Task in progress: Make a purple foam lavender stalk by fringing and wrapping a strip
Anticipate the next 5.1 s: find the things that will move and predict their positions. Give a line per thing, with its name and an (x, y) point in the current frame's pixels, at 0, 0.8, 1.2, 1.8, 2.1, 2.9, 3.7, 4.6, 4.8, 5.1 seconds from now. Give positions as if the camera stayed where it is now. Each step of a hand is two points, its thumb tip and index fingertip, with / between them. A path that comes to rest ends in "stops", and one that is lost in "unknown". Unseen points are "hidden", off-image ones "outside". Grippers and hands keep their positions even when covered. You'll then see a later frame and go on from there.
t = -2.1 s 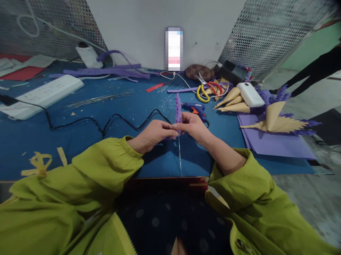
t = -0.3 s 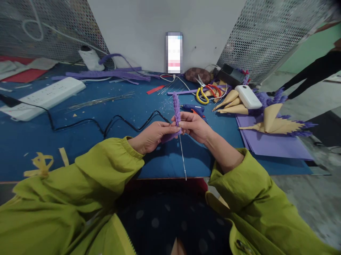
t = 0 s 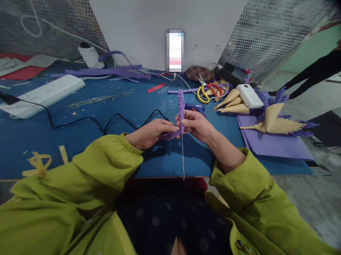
purple foam lavender stalk on wire: (181, 119) (180, 119) (180, 118) (179, 119) (175, 117) (164, 106) (160, 106) (158, 107) (155, 105) (151, 102)
blue hot glue gun: (196, 108) (196, 108) (196, 108) (196, 108) (196, 108) (196, 108) (196, 107) (211, 85) (204, 92) (200, 96)
left hand: (181, 129)/(182, 133) (179, 131)/(179, 135) (181, 132)/(181, 134) (183, 133)/(180, 136) (181, 127)/(179, 128) (175, 114)/(171, 117) (171, 110)/(169, 112) (169, 109)/(168, 112) (168, 107)/(166, 110) (163, 102)/(162, 106)
right hand: (180, 122)/(177, 119) (173, 124)/(181, 123) (173, 124)/(181, 122) (176, 120)/(177, 120) (177, 116)/(177, 118) (174, 126)/(175, 130) (195, 103)/(197, 111) (205, 97)/(208, 99) (203, 99)/(199, 100) (201, 102)/(192, 107)

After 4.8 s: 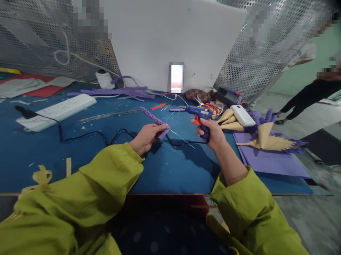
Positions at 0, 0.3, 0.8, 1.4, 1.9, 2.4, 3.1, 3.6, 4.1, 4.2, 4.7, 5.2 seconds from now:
purple foam lavender stalk on wire: (159, 123) (156, 120) stops
blue hot glue gun: (202, 113) (199, 117) (184, 132) (183, 133) (183, 134) (182, 134) (181, 135) (181, 137) (180, 138) stops
left hand: (170, 124)/(169, 127) (167, 120)/(165, 123) stops
right hand: (201, 119)/(198, 119) (200, 121)/(192, 125) (177, 139)/(185, 140) (177, 139)/(187, 141) (176, 140)/(187, 142) (175, 140)/(186, 142) (174, 142)/(186, 144) (174, 144)/(185, 145) (173, 146)/(184, 146) stops

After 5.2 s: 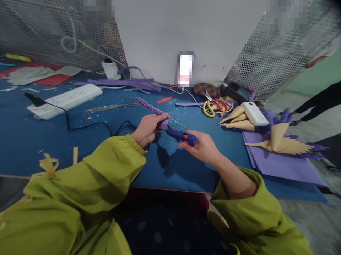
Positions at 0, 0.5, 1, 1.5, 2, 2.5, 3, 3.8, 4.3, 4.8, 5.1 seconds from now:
purple foam lavender stalk on wire: (159, 113) (158, 112) (165, 117) (172, 122) (180, 130) (183, 132) (184, 135) (185, 136) (186, 137) (190, 135) (184, 133)
blue hot glue gun: (184, 136) (197, 129) (201, 123) stops
left hand: (170, 114)/(169, 116) (169, 112)/(167, 115) (177, 119)/(175, 123) (184, 128)/(181, 130) (189, 140)/(187, 142) (190, 143)/(190, 145) (187, 148)/(189, 147) (186, 150)/(186, 152) (185, 151)/(188, 151) (188, 142)/(192, 146) (189, 141)/(189, 142)
right hand: (177, 144)/(188, 144) (190, 134)/(189, 138) (195, 122)/(197, 124) (202, 122)/(207, 119) (183, 135)/(179, 132) (185, 136)/(182, 134) (184, 139)/(180, 136) (184, 141)/(184, 141) (186, 140)/(182, 139) (190, 137)/(186, 136) (187, 133)/(184, 133)

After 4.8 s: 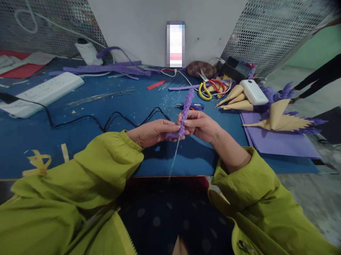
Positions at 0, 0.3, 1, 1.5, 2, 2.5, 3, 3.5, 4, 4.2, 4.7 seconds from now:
purple foam lavender stalk on wire: (183, 120) (177, 119) (168, 105) (164, 105) (161, 102) (148, 93) (146, 91) stops
blue hot glue gun: (196, 107) (196, 107) (196, 107) (196, 107) (197, 103) (193, 95) (192, 96) (189, 103) (188, 105) (188, 105) (186, 107)
left hand: (182, 129)/(187, 133) (182, 127)/(183, 128) (175, 109)/(177, 112) (174, 111)/(175, 111) (171, 107)/(172, 107) (162, 96)/(162, 96) (159, 94)/(159, 94) stops
right hand: (183, 123)/(179, 122) (180, 119)/(177, 119) (178, 128)/(177, 131) (182, 117)/(183, 122) (196, 107)/(199, 110) (200, 108)/(195, 108) (190, 107)/(193, 105) (187, 113)/(189, 107) (185, 114)/(190, 107) (185, 115)/(189, 108) (183, 117)/(188, 111)

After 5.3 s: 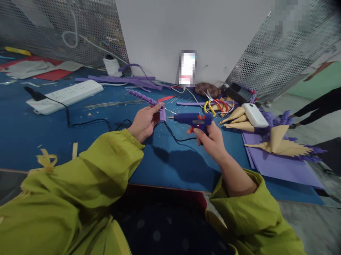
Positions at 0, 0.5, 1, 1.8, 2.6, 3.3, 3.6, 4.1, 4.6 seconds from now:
purple foam lavender stalk on wire: (153, 103) (158, 106) (179, 125) (190, 129) (188, 132) (187, 131) (187, 131) (187, 127) (190, 125)
blue hot glue gun: (197, 120) (215, 114) (197, 123) (201, 123) stops
left hand: (164, 104)/(163, 105) (169, 108)/(168, 109) (186, 131)/(186, 130) (191, 141)/(191, 143) (188, 146)/(186, 150) (190, 145)/(186, 149) (189, 145)/(186, 149) (190, 136)/(188, 141) (192, 141)/(192, 144)
right hand: (194, 128)/(194, 126) (210, 113)/(213, 118) (198, 121)/(197, 121) (189, 131)/(191, 132) (186, 138)/(189, 138) (182, 136)/(191, 138) (182, 135)/(191, 137) (191, 131)/(185, 128) (189, 135)/(188, 133)

